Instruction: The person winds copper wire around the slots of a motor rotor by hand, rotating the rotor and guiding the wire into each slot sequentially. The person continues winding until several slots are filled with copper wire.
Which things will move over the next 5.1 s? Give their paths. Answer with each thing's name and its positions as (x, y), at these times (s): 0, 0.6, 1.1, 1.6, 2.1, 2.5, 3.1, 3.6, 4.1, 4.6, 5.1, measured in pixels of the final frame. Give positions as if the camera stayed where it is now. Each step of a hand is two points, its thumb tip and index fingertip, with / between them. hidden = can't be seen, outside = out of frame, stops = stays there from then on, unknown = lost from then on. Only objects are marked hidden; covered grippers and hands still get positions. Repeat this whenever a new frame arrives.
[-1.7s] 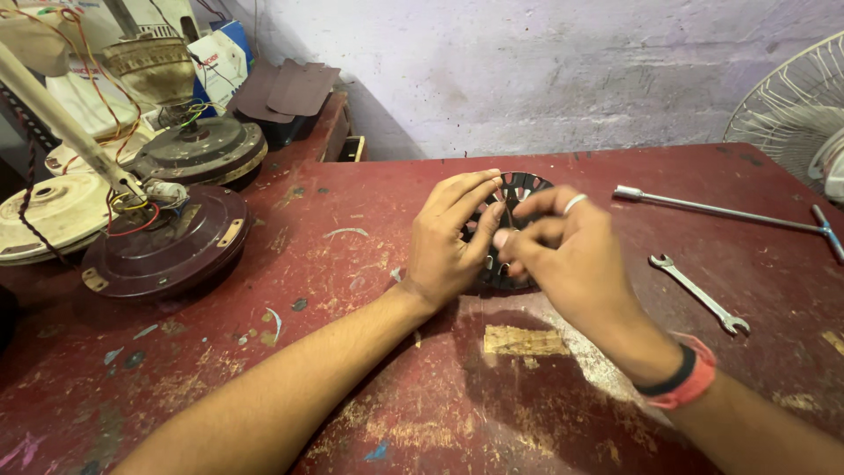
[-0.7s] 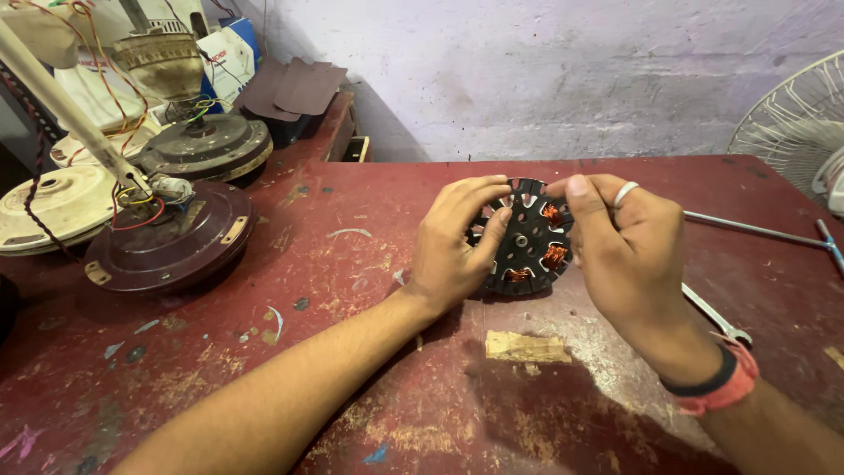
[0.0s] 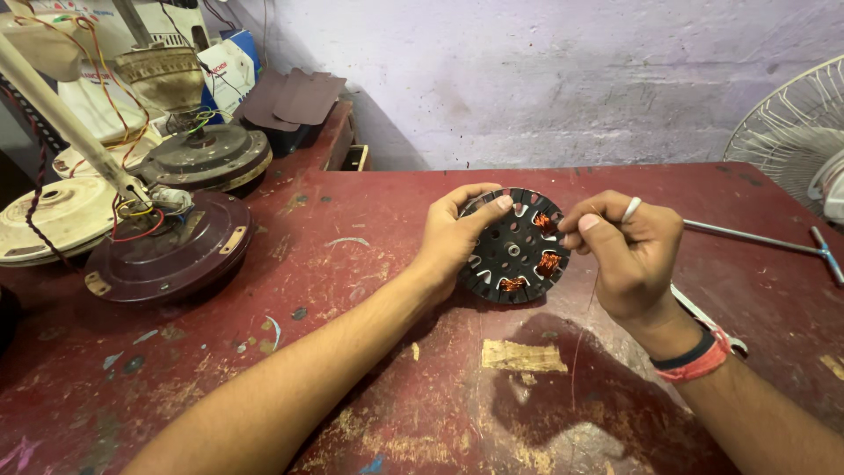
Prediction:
thin copper wire strand: (589, 301) (587, 293) (547, 279) (489, 258) (488, 271) (470, 285) (519, 234) (492, 287) (532, 203) (530, 201) (526, 214)
left hand: (506, 202)/(504, 190) (510, 210)/(503, 192) (506, 210)/(501, 189) (507, 210)/(500, 184) (506, 210)/(501, 184) (507, 211)/(507, 182) (478, 208)/(497, 177) (473, 232)/(513, 215) (486, 219)/(500, 197) (483, 229)/(512, 191) (489, 218)/(501, 194)
right hand: (595, 216)/(569, 227) (609, 191)/(581, 218) (497, 344)/(485, 337) (475, 442)/(498, 415) (477, 278)/(499, 302) (451, 340)/(448, 341) (528, 230)/(537, 256) (498, 270)/(498, 275) (548, 195)/(547, 208) (546, 199)/(552, 205) (539, 218)/(536, 207)

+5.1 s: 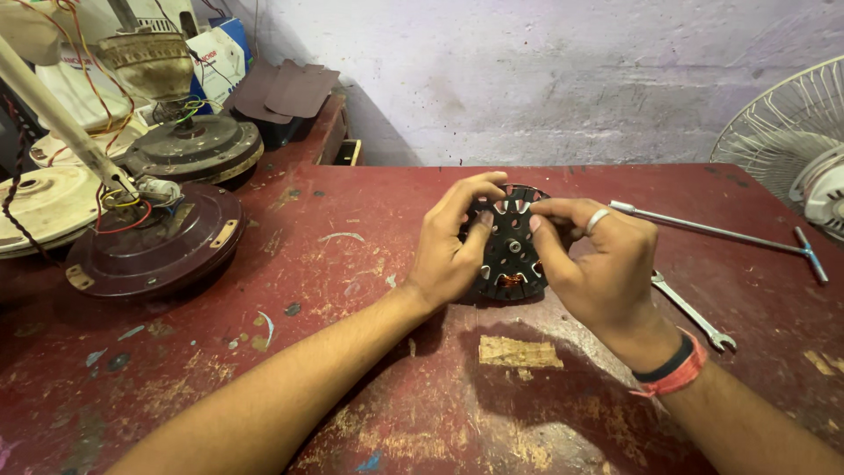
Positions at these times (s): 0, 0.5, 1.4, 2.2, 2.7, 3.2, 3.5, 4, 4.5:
thin copper wire strand: (526, 211) (524, 213) (521, 216) (518, 219) (519, 213) (519, 207) (519, 203) (522, 191) (518, 210)
left hand: (488, 215)/(501, 191) (502, 204)/(498, 187) (503, 205)/(499, 177) (508, 200)/(497, 182) (486, 202)/(489, 187) (492, 203)/(497, 196) (496, 206)/(500, 199) (503, 208)/(508, 199) (495, 210)/(503, 211)
right hand: (539, 216)/(536, 205) (523, 224)/(525, 192) (526, 223)/(529, 214) (524, 224)/(526, 216) (518, 206)/(517, 195) (527, 216)/(528, 219) (528, 203)/(529, 213) (525, 192)/(528, 207) (525, 209)/(527, 221)

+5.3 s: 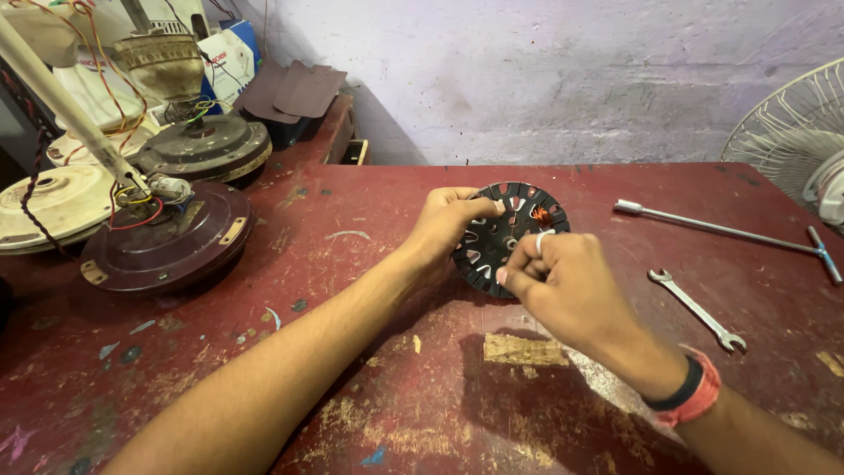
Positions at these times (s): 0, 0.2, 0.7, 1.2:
thin copper wire strand: (506, 251) (498, 256) (497, 258) (490, 265)
right hand: (506, 273)/(510, 287) (489, 309)/(491, 321) (429, 470)/(441, 472) (692, 456)/(562, 401)

